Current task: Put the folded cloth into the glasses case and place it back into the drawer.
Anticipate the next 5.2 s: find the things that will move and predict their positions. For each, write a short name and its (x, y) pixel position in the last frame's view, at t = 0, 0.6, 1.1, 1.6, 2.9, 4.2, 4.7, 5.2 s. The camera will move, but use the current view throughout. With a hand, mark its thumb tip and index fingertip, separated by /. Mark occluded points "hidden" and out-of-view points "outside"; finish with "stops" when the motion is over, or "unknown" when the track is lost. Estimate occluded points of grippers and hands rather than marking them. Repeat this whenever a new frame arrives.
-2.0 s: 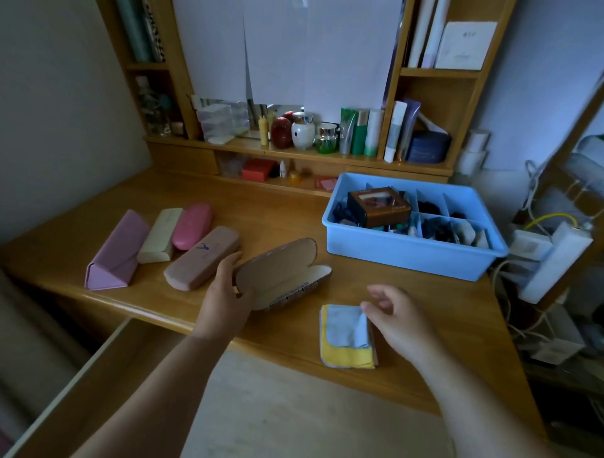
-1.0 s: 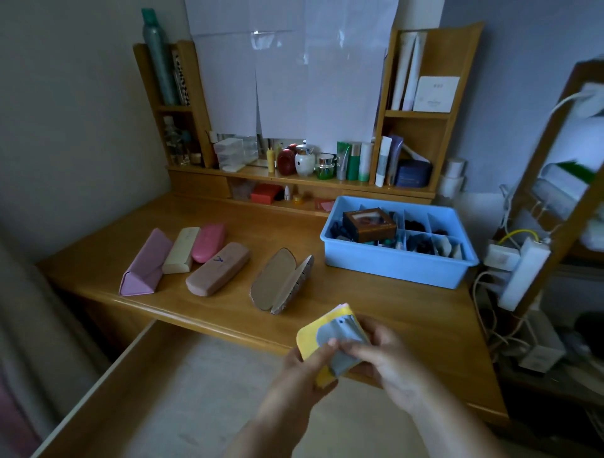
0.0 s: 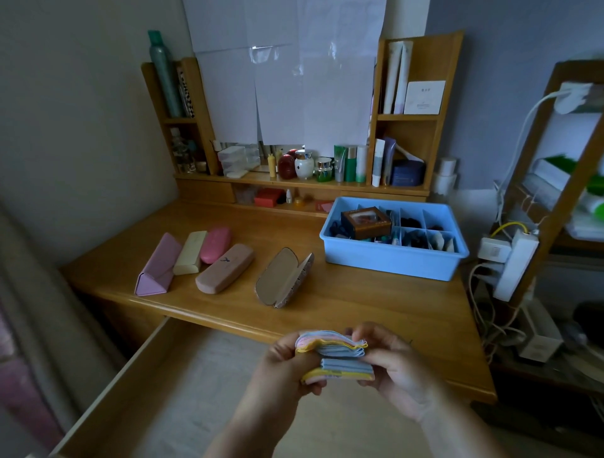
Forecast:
folded blue and yellow cloths: (334, 357) (325, 353) (318, 343) (341, 322) (358, 327) (341, 328) (342, 331) (352, 336)
patterned mauve glasses case: (284, 278) (284, 278) (284, 278) (286, 278) (325, 312) (334, 324) (335, 325) (338, 330)
left hand: (323, 360)/(337, 346) (311, 353)/(329, 343) (308, 343)/(321, 333) (266, 285)/(250, 277) (302, 290)/(305, 293) (307, 305)/(318, 310) (305, 303)/(318, 312) (297, 322)/(313, 326)
right hand: (350, 362)/(353, 345) (324, 368)/(315, 331) (312, 353)/(314, 335) (343, 333)/(338, 329) (359, 332)/(357, 332) (356, 333)/(351, 332) (345, 356)/(340, 339) (391, 313)/(350, 314)

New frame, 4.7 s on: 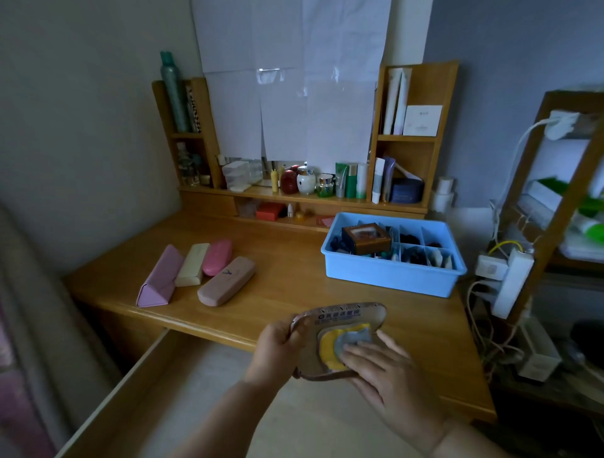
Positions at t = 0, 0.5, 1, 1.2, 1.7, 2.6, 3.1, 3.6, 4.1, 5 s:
folded blue and yellow cloths: (344, 346) (354, 350) (365, 376) hidden hidden hidden hidden hidden hidden hidden
patterned mauve glasses case: (336, 340) (339, 349) (361, 387) (367, 377) (312, 409) outside stops
dusty pink glasses case with blue logo: (226, 280) (226, 280) (226, 280) (226, 280) (226, 280) (226, 280) (233, 276) (182, 419) (188, 424) (183, 441)
left hand: (307, 317)/(320, 326) (300, 336)/(316, 340) (331, 350)/(342, 329) (358, 387)/(351, 348) (308, 450)/(305, 382) (214, 384)/(195, 358) (234, 293)/(221, 271) (185, 450)/(159, 424) (183, 457)/(171, 418) (163, 293)/(154, 285)
right hand: (347, 371)/(342, 354) (392, 328)/(352, 329) (400, 333)/(347, 346) (388, 334)/(338, 355) (334, 378)/(329, 385) (251, 335)/(244, 326) (268, 326)/(262, 317) stops

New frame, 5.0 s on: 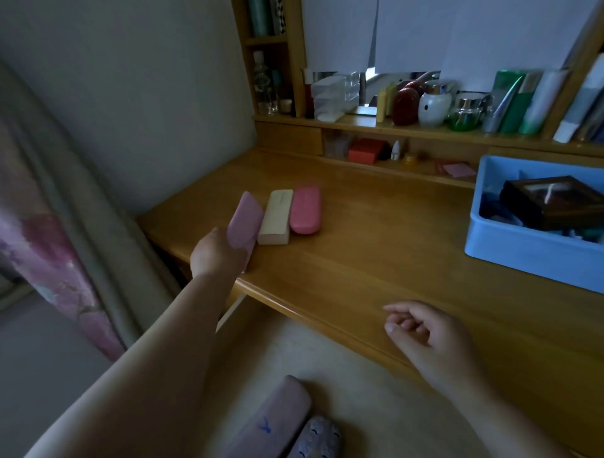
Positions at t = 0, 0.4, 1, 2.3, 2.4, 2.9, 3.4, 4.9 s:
patterned mauve glasses case: (315, 442) (315, 442) (315, 442) (315, 442) (315, 442) (315, 442) (315, 442) outside
lilac triangular glasses case: (243, 227) (303, 376) outside outside stops
cream rectangular glasses case: (276, 216) (276, 216) (276, 216) (340, 302) (336, 307) (254, 370) (214, 394) (201, 407)
hot pink glasses case: (306, 209) (306, 209) (306, 209) (383, 302) stops
left hand: (241, 251)/(231, 240) (293, 439)/(288, 378) outside/(351, 417) (350, 322)/(312, 296) (347, 331)/(319, 326) (216, 392)/(218, 365) (155, 403)/(161, 385) (164, 406)/(170, 391)
right hand: (384, 328)/(381, 317) (397, 306)/(388, 316) (405, 304)/(389, 317) (368, 313)/(392, 273) (370, 314)/(392, 273) (276, 328)/(281, 305) (230, 358)/(243, 345) outside/(283, 430)

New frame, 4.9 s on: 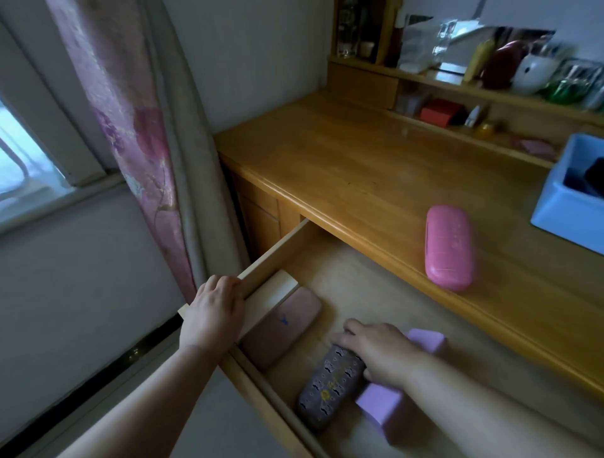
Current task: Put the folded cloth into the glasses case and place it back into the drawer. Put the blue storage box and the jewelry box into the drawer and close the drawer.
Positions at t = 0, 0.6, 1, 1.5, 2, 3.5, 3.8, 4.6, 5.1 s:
patterned mauve glasses case: (331, 385) (264, 294) (266, 290) (268, 288) (265, 288) (266, 290) (267, 288) (250, 279) (250, 279)
lilac triangular glasses case: (396, 389) (396, 389) (396, 389) (396, 389) (396, 389) (326, 276) (317, 277) (337, 275) (337, 275)
hot pink glasses case: (448, 246) (448, 246) (442, 242) (319, 321) (283, 319) (284, 323) (284, 322) (264, 297) (264, 297)
blue divided storage box: (574, 195) (574, 195) (574, 195) (574, 195) (574, 195) (574, 195) (574, 195) (574, 195) (590, 230)
left hand: (237, 291)/(240, 283) (254, 308)/(257, 293) (255, 309)/(260, 293) (249, 302)/(257, 292) (277, 324)/(256, 288) (279, 327)/(257, 282) (278, 329)/(258, 284) outside (598, 232)/(603, 200)
right hand: (365, 364)/(327, 336) (282, 300)/(275, 262) (413, 250)/(450, 216) (292, 331)/(326, 296) (270, 353)/(285, 345) (342, 291)/(347, 270) (338, 299)/(339, 266) outside outside

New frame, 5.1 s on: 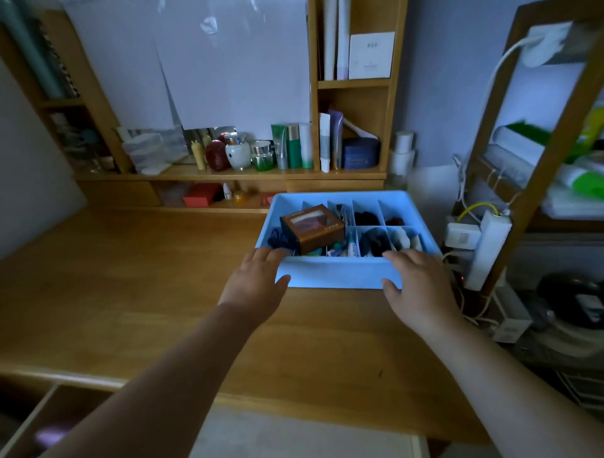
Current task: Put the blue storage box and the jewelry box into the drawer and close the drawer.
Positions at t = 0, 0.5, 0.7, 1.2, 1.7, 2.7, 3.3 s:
brown wooden jewelry box: (312, 229) (277, 290) (288, 281) outside outside hidden hidden
blue divided storage box: (345, 240) (335, 280) (331, 283) (323, 293) (323, 293) (320, 289) (302, 395)
left hand: (289, 272)/(285, 245) (274, 316)/(249, 272) (298, 307)/(272, 251) outside/(328, 418) outside (226, 293)/(222, 280) (175, 371)/(174, 369)
right hand: (381, 277)/(386, 248) (371, 351)/(378, 320) (368, 356)/(374, 323) outside/(336, 419) outside (407, 279)/(400, 265) (423, 340)/(431, 365)

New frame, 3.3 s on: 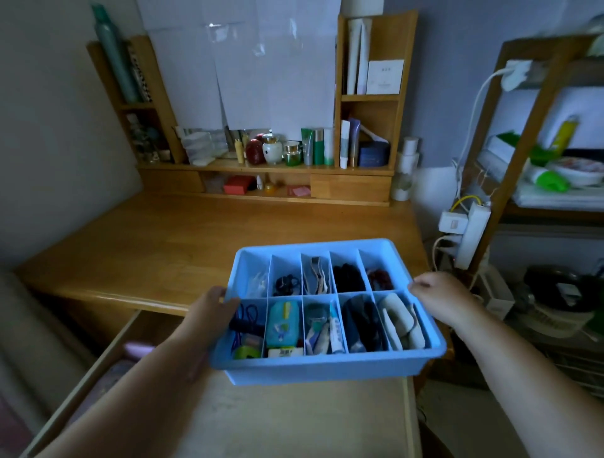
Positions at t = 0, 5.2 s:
wide wooden drawer: (250, 406) (161, 334)
left hand: (236, 294)/(233, 295) (148, 307)/(176, 326)
right hand: (409, 281)/(414, 299) (391, 328)/(361, 358)

